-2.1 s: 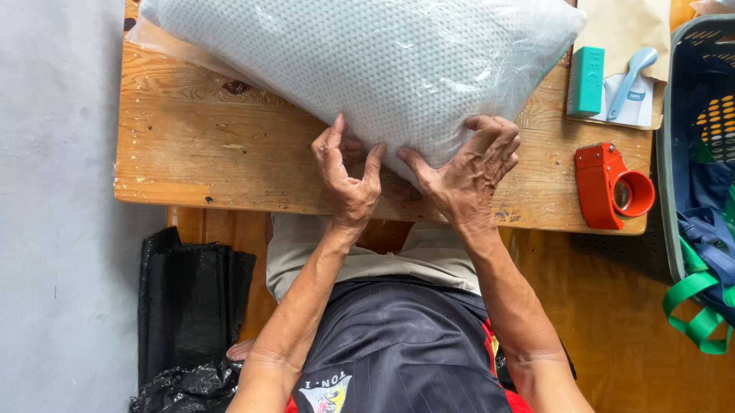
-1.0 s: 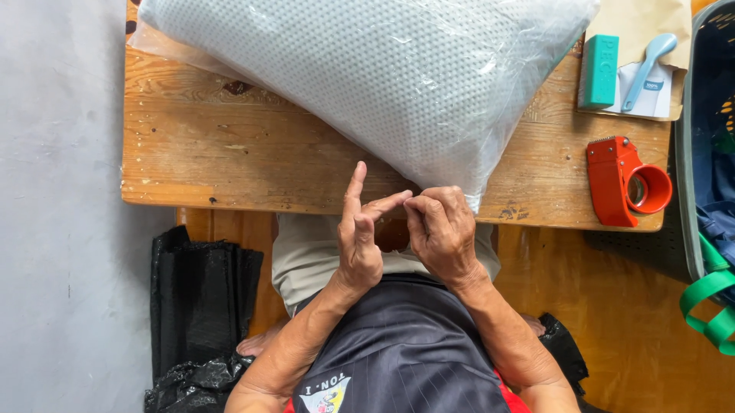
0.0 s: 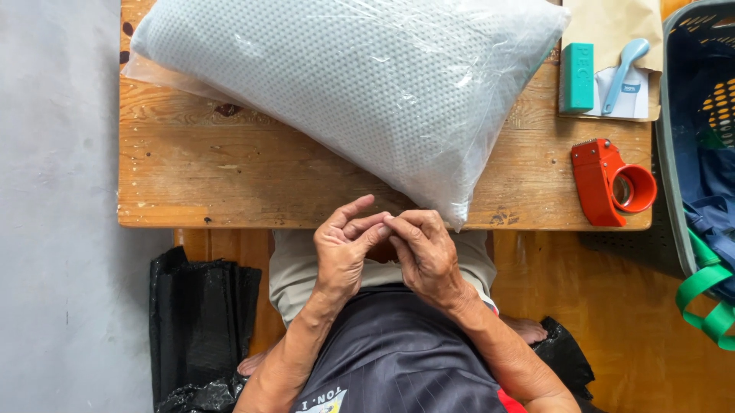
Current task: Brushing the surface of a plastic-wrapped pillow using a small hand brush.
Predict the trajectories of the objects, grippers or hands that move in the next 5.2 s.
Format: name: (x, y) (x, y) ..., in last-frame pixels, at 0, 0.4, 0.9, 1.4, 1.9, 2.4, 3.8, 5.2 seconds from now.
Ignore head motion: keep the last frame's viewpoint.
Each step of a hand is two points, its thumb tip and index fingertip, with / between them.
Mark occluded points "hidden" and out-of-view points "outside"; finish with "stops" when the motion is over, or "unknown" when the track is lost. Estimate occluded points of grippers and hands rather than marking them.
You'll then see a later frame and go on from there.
plastic-wrapped white pillow: (362, 71) (362, 71) (362, 71) (362, 71) (362, 71) (362, 71) (379, 57) (352, 84)
teal hand brush: (578, 77) (578, 77) (578, 77) (578, 77) (578, 77) (578, 77) (578, 77) outside
left hand: (389, 226)/(372, 198) (367, 239)/(361, 225) (282, 229)/(283, 226) (236, 233)/(244, 252) (248, 218)/(244, 224) (314, 216)/(311, 220) (220, 109)/(190, 133) (462, 174)/(436, 102)
right hand: (395, 233)/(387, 218) (384, 264)/(374, 245) (428, 146)/(486, 86) (402, 172)/(487, 79) (388, 191)/(466, 106) (410, 173)/(465, 98) (461, 205)/(501, 97) outside

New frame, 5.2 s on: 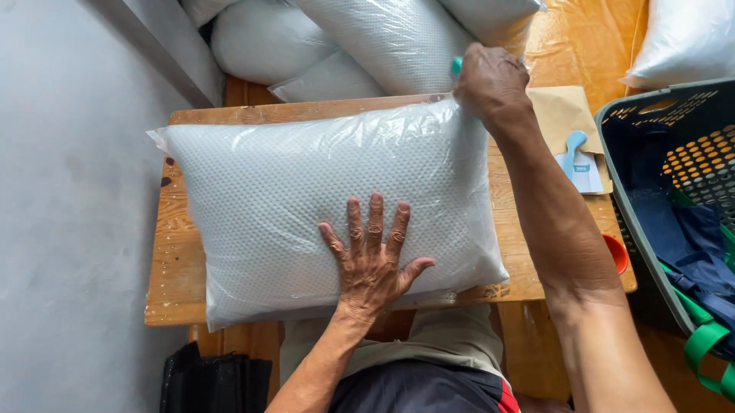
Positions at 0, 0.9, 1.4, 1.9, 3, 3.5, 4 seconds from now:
plastic-wrapped white pillow: (335, 206) (336, 212) (335, 212) (333, 210) (347, 212) (341, 217) (360, 196)
teal hand brush: (458, 65) (317, 196) (368, 215) (449, 139) (441, 93) (436, 100) (496, 179)
left hand: (438, 260)/(405, 206) (416, 275)/(373, 269) (344, 334)/(279, 230) (297, 266)/(318, 190) (415, 260)/(379, 217) (415, 265)/(379, 221) (414, 254)/(378, 208)
right hand: (466, 77)/(474, 70) (335, 222)/(328, 193) (388, 232)/(373, 205) (453, 151)/(453, 122) (445, 106)/(444, 98) (441, 108)/(434, 99) (488, 200)/(487, 166)

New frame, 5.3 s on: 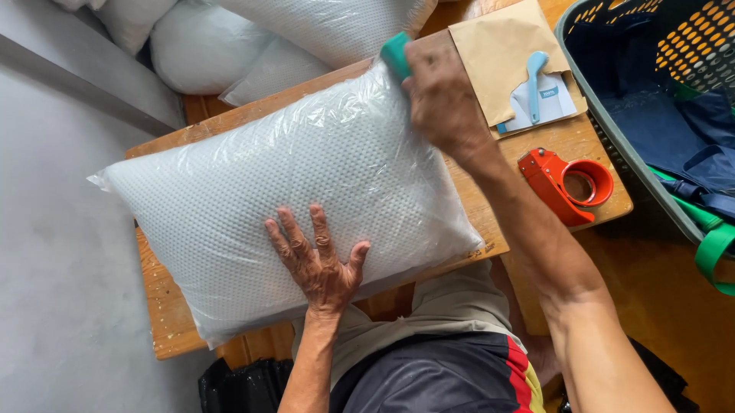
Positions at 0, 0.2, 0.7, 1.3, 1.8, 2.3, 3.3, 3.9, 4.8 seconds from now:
plastic-wrapped white pillow: (296, 200) (289, 200) (281, 208) (288, 204) (301, 192) (306, 177) (309, 178) (309, 179) (306, 173)
teal hand brush: (399, 55) (316, 169) (353, 117) (395, 57) (439, 66) (469, 234) (362, 231) (348, 224) (314, 219)
left hand: (367, 246)/(316, 210) (365, 245)/(313, 213) (371, 252)/(315, 222) (369, 239)/(315, 202) (366, 231)/(314, 192) (353, 197)/(305, 158) (276, 183)/(253, 143) (278, 167)/(252, 136) (264, 177)/(241, 147)
right hand: (407, 83)/(406, 56) (340, 180)/(315, 150) (264, 103)/(272, 113) (405, 74)/(395, 35) (456, 78)/(441, 38) (481, 245)/(464, 219) (386, 250)/(371, 225) (360, 241)/(344, 223) (330, 238)/(317, 211)

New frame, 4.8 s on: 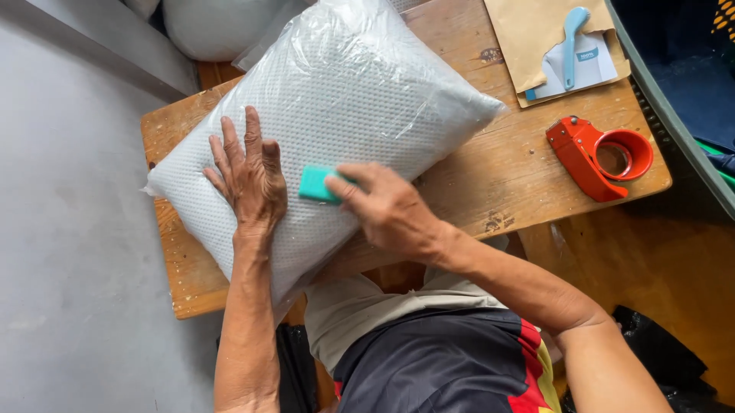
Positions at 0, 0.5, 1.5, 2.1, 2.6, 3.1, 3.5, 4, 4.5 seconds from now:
plastic-wrapped white pillow: (316, 138) (317, 133) (320, 131) (317, 136) (315, 129) (308, 133) (301, 144) (303, 151) (319, 127)
teal hand brush: (323, 185) (375, 171) (496, 151) (436, 143) (328, 240) (336, 222) (423, 119) (414, 152) (370, 132)
left hand: (272, 139)/(249, 109) (293, 140)/(249, 109) (295, 134)/(250, 108) (294, 136)/(250, 107) (286, 126)/(246, 102) (284, 121)/(248, 100) (264, 126)/(230, 100) (171, 245)/(130, 224) (259, 219)/(232, 209)
right hand: (339, 205)/(326, 177) (394, 193)/(383, 160) (511, 155)/(487, 138) (435, 168)/(446, 133) (337, 252)/(332, 224) (345, 235)/(345, 207) (420, 135)/(438, 102) (412, 173)/(422, 138) (384, 154)/(378, 122)

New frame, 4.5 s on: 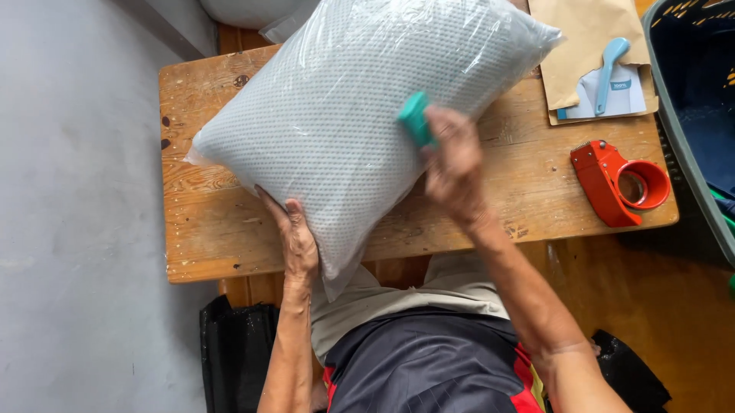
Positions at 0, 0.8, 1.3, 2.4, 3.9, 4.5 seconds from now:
plastic-wrapped white pillow: (367, 106) (345, 121) (342, 127) (353, 122) stops
teal hand brush: (417, 119) (315, 233) (421, 65) (266, 221) (225, 90) (253, 25)
left hand: (290, 188)/(257, 176) (263, 225)/(256, 199) (309, 241)/(278, 221) (330, 243)/(292, 222) (309, 228)/(271, 200) (327, 233)/(284, 206)
right hand: (427, 144)/(428, 111) (337, 248)/(317, 233) (429, 76)/(435, 41) (293, 231)/(257, 216) (244, 102)/(225, 88) (279, 41)/(252, 22)

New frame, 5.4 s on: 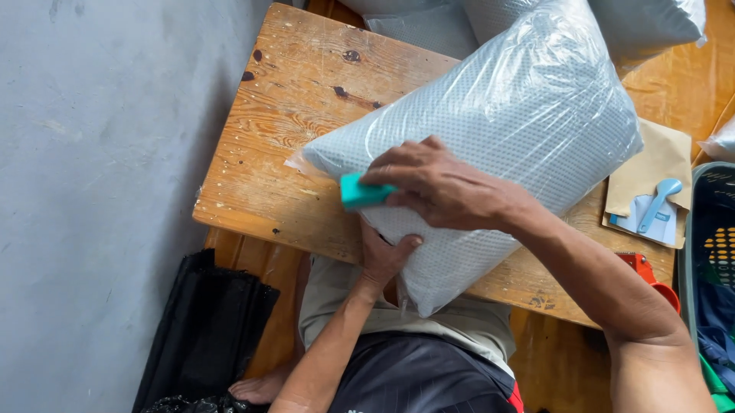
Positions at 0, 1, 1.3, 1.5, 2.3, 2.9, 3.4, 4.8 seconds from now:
plastic-wrapped white pillow: (491, 149) (492, 151) (489, 146) (487, 149) (484, 153) (473, 156) (465, 157) (470, 169)
teal hand brush: (365, 190) (280, 130) (340, 161) (414, 50) (408, 305) (391, 248) (427, 267) (573, 218)
left hand: (421, 234)/(384, 195) (420, 234)/(385, 201) (422, 237)/(383, 197) (422, 237)/(382, 194) (332, 229)/(362, 176) (360, 205)/(361, 185) (388, 208)/(364, 178) (427, 194)/(378, 177)
right hand: (383, 201)/(361, 181) (308, 131)/(280, 127) (357, 165)/(339, 149) (431, 69)/(428, 58) (424, 312)/(413, 306) (406, 263)/(392, 247) (450, 285)/(431, 270) (562, 233)/(597, 206)

